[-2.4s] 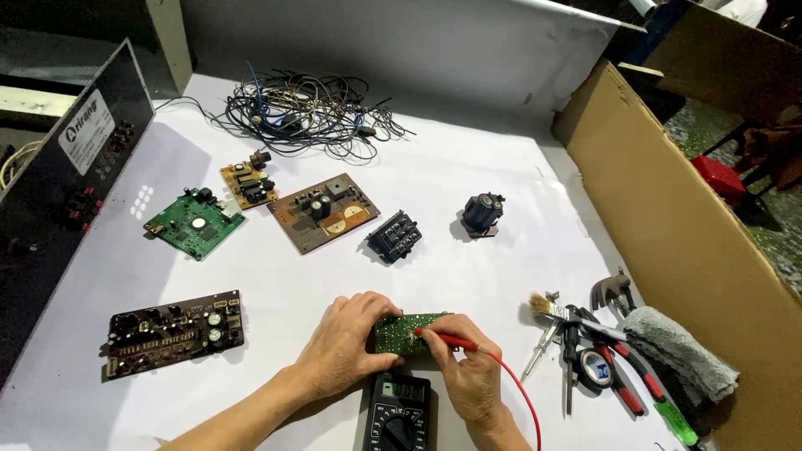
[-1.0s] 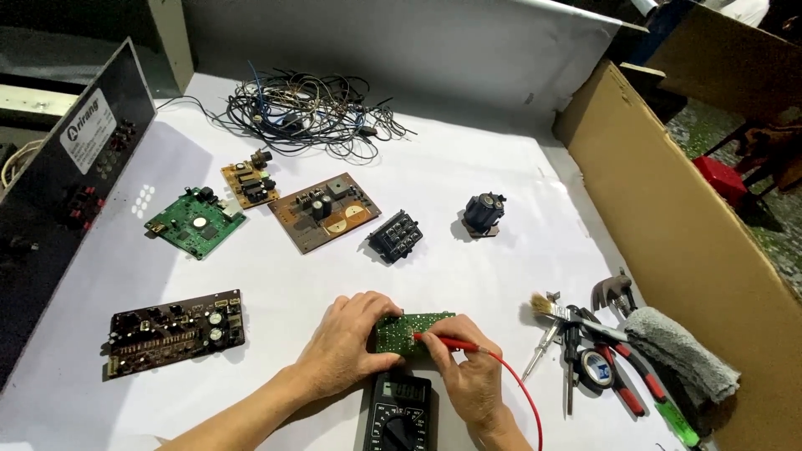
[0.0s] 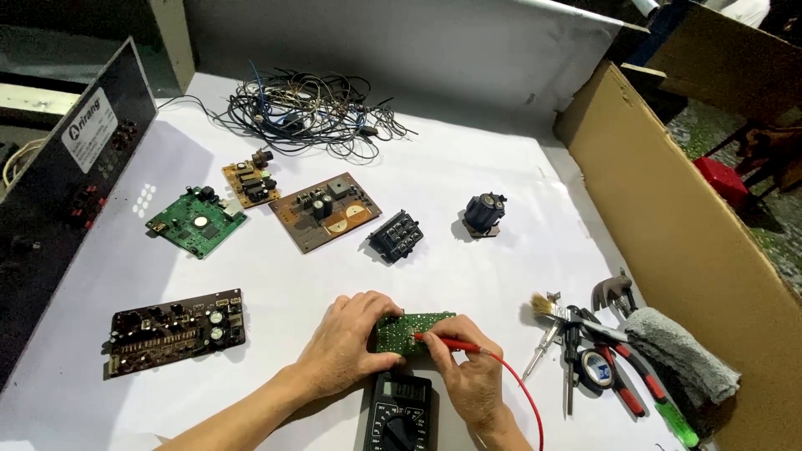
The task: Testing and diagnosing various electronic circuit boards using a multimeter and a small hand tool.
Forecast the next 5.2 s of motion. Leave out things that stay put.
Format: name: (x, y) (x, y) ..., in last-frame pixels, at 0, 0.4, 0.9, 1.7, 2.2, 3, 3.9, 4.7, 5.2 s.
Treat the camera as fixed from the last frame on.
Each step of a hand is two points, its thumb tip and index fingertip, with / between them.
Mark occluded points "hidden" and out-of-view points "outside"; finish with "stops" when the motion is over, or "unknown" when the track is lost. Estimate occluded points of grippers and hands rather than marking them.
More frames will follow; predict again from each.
small circuit board with green underside: (412, 335) (412, 335) (412, 335) (413, 335) (413, 334) (413, 335) (413, 334) (324, 312) (326, 308)
red multimeter probe: (451, 342) (451, 340) (453, 341) (450, 339) (452, 343) (452, 341) (460, 343) (404, 328) (368, 378)
clear-handled tester screwdriver: (544, 346) (544, 346) (544, 346) (544, 346) (544, 346) (544, 346) (544, 346) (544, 346) (434, 315)
left hand: (401, 360)/(397, 321) (402, 360)/(397, 320) (402, 361)/(396, 321) (402, 359)/(397, 320) (402, 361)/(396, 319) (403, 360)/(397, 320) (404, 359)/(397, 320) (316, 336)/(307, 301) (317, 330)/(309, 294)
right hand: (430, 334)/(427, 340) (428, 332)/(426, 335) (433, 331)/(430, 336) (430, 331)/(427, 335) (429, 333)/(427, 337) (431, 332)/(429, 334) (434, 327)/(433, 330) (408, 299)/(388, 286) (441, 299)/(448, 297)

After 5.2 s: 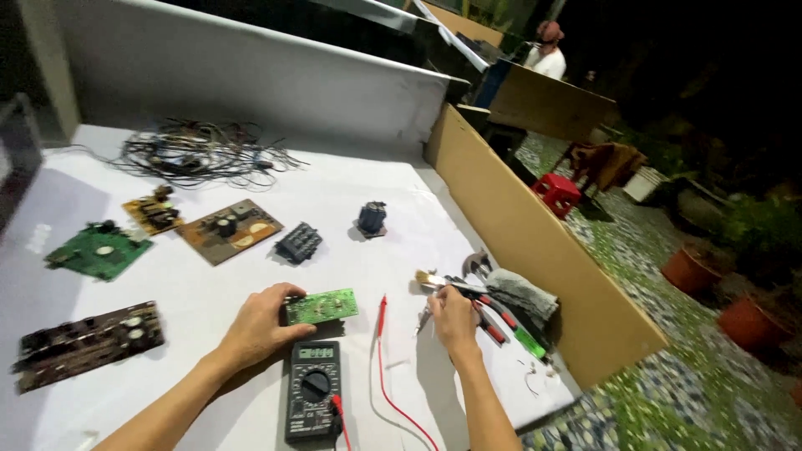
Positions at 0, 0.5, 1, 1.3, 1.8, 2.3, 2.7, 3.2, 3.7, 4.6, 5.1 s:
small circuit board with green underside: (321, 307) (357, 302) (366, 298) (370, 298) (381, 293) (381, 295) (381, 294) (381, 292) (381, 292) (382, 304) (383, 304)
clear-handled tester screwdriver: (426, 314) (461, 320) (424, 302) (420, 313) (396, 339) (391, 344) (389, 346) (381, 351) (380, 354) (434, 325) (433, 320)
left hand: (312, 328)/(304, 293) (349, 315)/(344, 292) (353, 281)/(356, 282) (359, 279)/(365, 278) (371, 288)/(374, 280) (372, 336)/(383, 283) (367, 320)/(381, 291) (366, 318)/(380, 292) (368, 318)/(380, 291) (377, 332)/(381, 286) (380, 328)/(374, 293)
right hand: (432, 301)/(438, 299) (463, 329)/(463, 311) (432, 291)/(438, 298) (431, 308)/(436, 303) (409, 341)/(408, 332) (406, 347)/(405, 336) (403, 350)/(401, 340) (391, 349)/(394, 342) (387, 358)/(387, 343) (448, 323)/(440, 318) (442, 319)/(438, 317)

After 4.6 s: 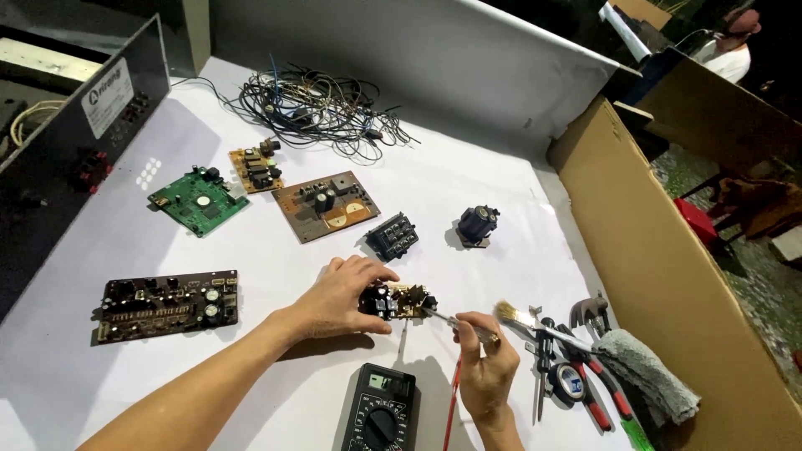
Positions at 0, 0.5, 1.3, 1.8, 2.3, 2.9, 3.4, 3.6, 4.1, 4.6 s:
clear-handled tester screwdriver: (461, 326) (458, 322) (458, 326) (459, 327) (453, 331) (444, 329) (448, 331) (444, 330) stops
left hand: (393, 329)/(398, 283) (395, 325)/(389, 290) (393, 331)/(391, 297) stops
right hand: (466, 325)/(457, 321) (459, 322)/(453, 320) (456, 326)/(451, 322) (459, 327)/(454, 324) (451, 332)/(447, 328) (440, 331)/(438, 324) (447, 332)/(443, 330) (437, 332)/(435, 325) stops

